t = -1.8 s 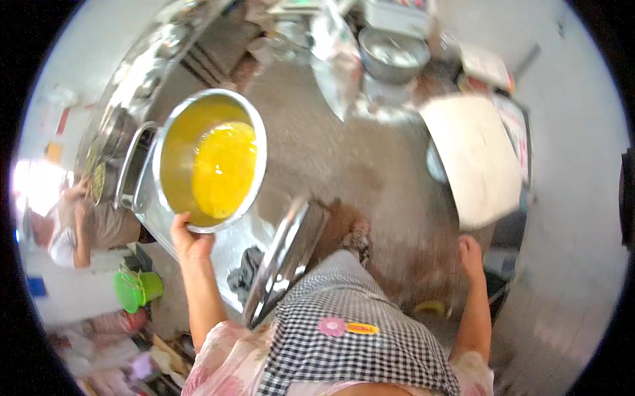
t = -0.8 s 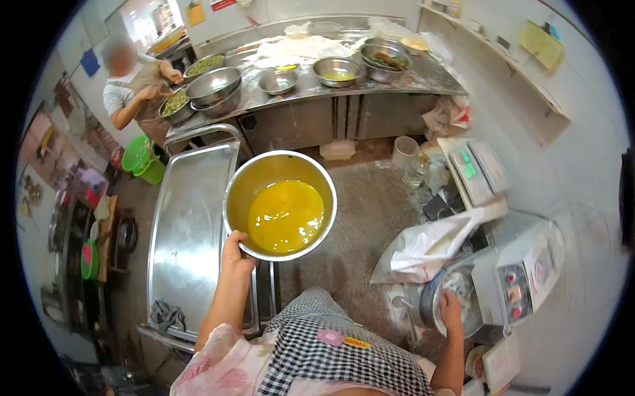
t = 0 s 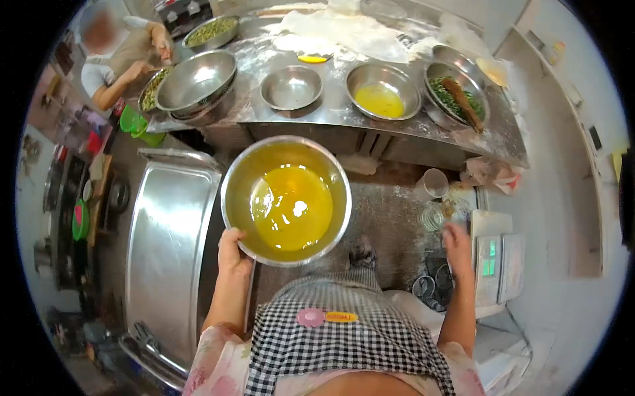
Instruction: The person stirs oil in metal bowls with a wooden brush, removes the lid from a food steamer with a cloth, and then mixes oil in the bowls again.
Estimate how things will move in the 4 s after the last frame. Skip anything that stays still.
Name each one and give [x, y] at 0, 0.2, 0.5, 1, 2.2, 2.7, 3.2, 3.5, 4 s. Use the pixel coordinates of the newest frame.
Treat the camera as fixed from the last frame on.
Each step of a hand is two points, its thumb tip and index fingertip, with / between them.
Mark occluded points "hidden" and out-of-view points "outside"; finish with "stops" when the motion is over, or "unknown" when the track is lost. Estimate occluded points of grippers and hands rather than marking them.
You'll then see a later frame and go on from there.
deep steel bowl of oil: [286, 201] [301, 168] [315, 137] [325, 125] [367, 98] [374, 97] stops
shallow steel bowl: [383, 91] [383, 91] [383, 91] [381, 91] [405, 44] [396, 42] [399, 39] [381, 43] [375, 42]
left hand: [246, 233]/[244, 217] [263, 212]/[259, 199] [279, 185]/[273, 175] [291, 161]/[287, 156] [338, 110]/[338, 107] [341, 61]/[322, 51] [354, 28]/[349, 29] [344, 35]/[339, 36] [341, 36]/[338, 35]
right hand: [447, 234]/[447, 227] [474, 159]/[473, 149] [454, 115]/[450, 112] [401, 112]/[397, 113] [437, 71]/[433, 69] [441, 68]/[443, 45] [445, 72]/[449, 60] [465, 115]/[470, 106] [483, 127]/[487, 116]

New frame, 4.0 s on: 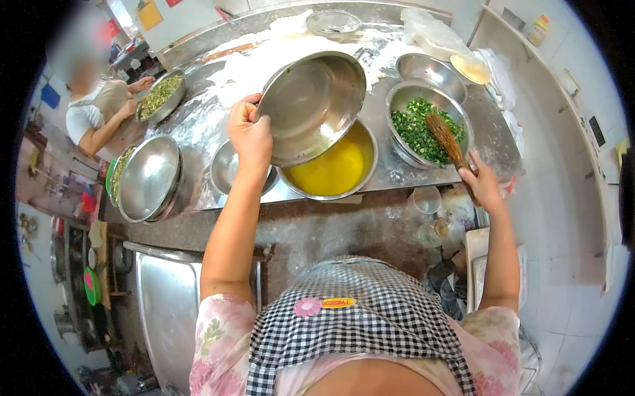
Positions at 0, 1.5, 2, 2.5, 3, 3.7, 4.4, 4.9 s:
shallow steel bowl: [308, 107] [340, 106] [325, 88] [334, 97] [293, 118] [293, 119] [308, 106] [321, 102]
brown wooden brush: [449, 145] [355, 126] [347, 140] [339, 156] [354, 147] [332, 160] [304, 178] [345, 130]
left hand: [261, 119]/[254, 122] [282, 115]/[279, 120] [280, 102]/[279, 105] [277, 118]/[271, 121] [240, 142]/[232, 150] [251, 149]/[245, 154] [265, 139]/[259, 144] [272, 133]/[266, 138]
right hand: [465, 171]/[470, 152] [377, 155]/[372, 139] [399, 172]/[387, 152] [379, 175]/[363, 151] [392, 162]/[379, 142] [375, 173]/[360, 153] [338, 205]/[323, 176] [376, 161]/[371, 139]

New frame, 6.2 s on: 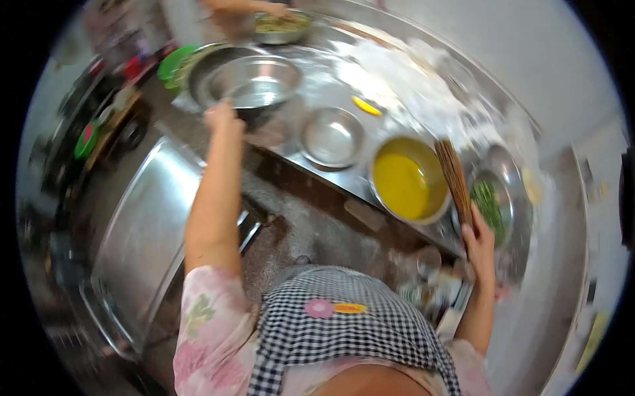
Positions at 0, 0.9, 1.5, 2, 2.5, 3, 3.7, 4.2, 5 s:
shallow steel bowl: [252, 85] [247, 85] [238, 86] stops
brown wooden brush: [456, 185] [499, 222] [495, 233] stops
steel trolley cart: [149, 238] [149, 238] [149, 238] [149, 238] [134, 251] [117, 260] [120, 264] [131, 268] [132, 220]
left hand: [230, 98]/[223, 102] [224, 112]/[223, 125] [294, 293]/[295, 292] [233, 391]/[240, 391] [173, 388]/[177, 386] [147, 372]/[150, 372] [98, 305]/[98, 302] [99, 305]/[99, 302] [107, 320]/[110, 315]
right hand: [465, 229]/[471, 205] [492, 251]/[504, 242] [431, 241]/[428, 226] [184, 318]/[172, 310] [98, 316]/[98, 304] [86, 304]/[80, 288] [86, 293]/[84, 282] [88, 294]/[83, 281] [75, 289]/[74, 280]

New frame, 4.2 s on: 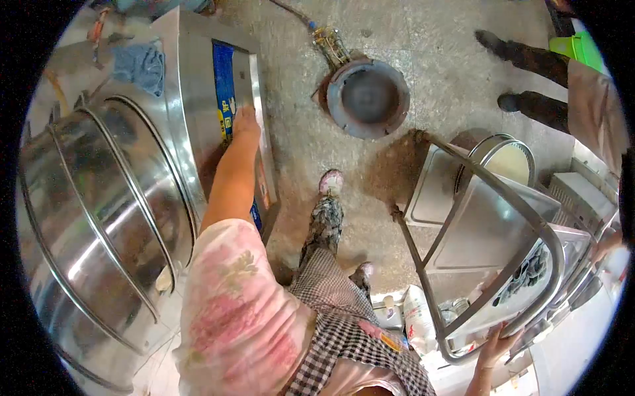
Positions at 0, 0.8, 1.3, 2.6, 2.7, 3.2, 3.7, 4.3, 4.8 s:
steel trolley cart: [511, 262] [545, 215] [556, 195] stops
left hand: [254, 128]/[250, 114] [365, 259]/[368, 240] [300, 266]/[295, 256] [449, 345]/[451, 338] [460, 349]/[463, 342] [485, 330]/[485, 323] [507, 331]/[508, 325] [527, 318]/[527, 315] [544, 325]/[544, 322]
right hand: [504, 324]/[525, 318] [512, 329]/[528, 321] [396, 320]/[404, 310] [376, 340]/[372, 336] [394, 345]/[393, 341] [423, 341]/[423, 336] [445, 329]/[445, 327] [490, 336]/[490, 334] [516, 359]/[519, 358]

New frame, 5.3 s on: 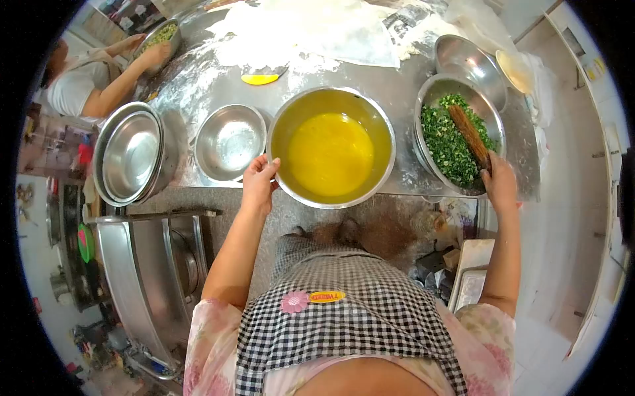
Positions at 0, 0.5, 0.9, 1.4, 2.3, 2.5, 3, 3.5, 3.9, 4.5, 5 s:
deep steel bowl of oil: [330, 148] [331, 147] [320, 133] [236, 112] [186, 124] [185, 123] [186, 115] [187, 109] [191, 108] [185, 106] [183, 102]
brown wooden brush: [472, 141] [503, 158] [493, 187] [437, 142] [228, 132] [218, 138] [230, 134] [231, 124] [215, 115] [214, 127] [242, 142]
left hand: [277, 158]/[275, 156] [283, 163]/[283, 143] [264, 150]/[264, 136] [196, 145]/[189, 137] [162, 159]/[155, 159] [161, 158]/[154, 157] [163, 152]/[154, 153] [164, 146]/[156, 147] [164, 146]/[161, 137] [162, 141]/[154, 142] [160, 136]/[154, 135]
right hand: [487, 171]/[490, 151] [504, 203]/[517, 175] [494, 225]/[503, 199] [436, 183]/[449, 149] [236, 150]/[238, 117] [230, 159]/[228, 125] [245, 155]/[239, 119] [252, 152]/[246, 116] [249, 142]/[232, 110] [248, 119]/[217, 112] [274, 129]/[245, 126]

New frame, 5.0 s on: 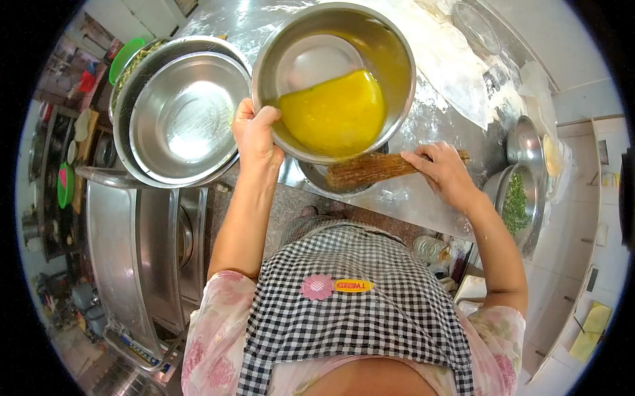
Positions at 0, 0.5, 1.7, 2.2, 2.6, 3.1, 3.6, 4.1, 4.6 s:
brown wooden brush: [389, 167] [398, 169] [365, 115] [374, 143] [391, 167] [395, 168] [397, 119] [388, 130] [382, 115]
left hand: [277, 110]/[267, 105] [272, 108]/[262, 101] [279, 108]/[269, 102] [279, 107]/[267, 103] [275, 106]/[264, 100] [267, 102]/[258, 95] [269, 104]/[259, 98] [279, 106]/[269, 99] [279, 106]/[269, 99]
right hand: [427, 170]/[404, 155] [437, 174]/[417, 157] [414, 139]/[398, 111] [416, 149]/[392, 131] [427, 171]/[402, 157] [430, 173]/[407, 159] [435, 159]/[426, 126] [400, 153]/[402, 126] [417, 160]/[411, 126]

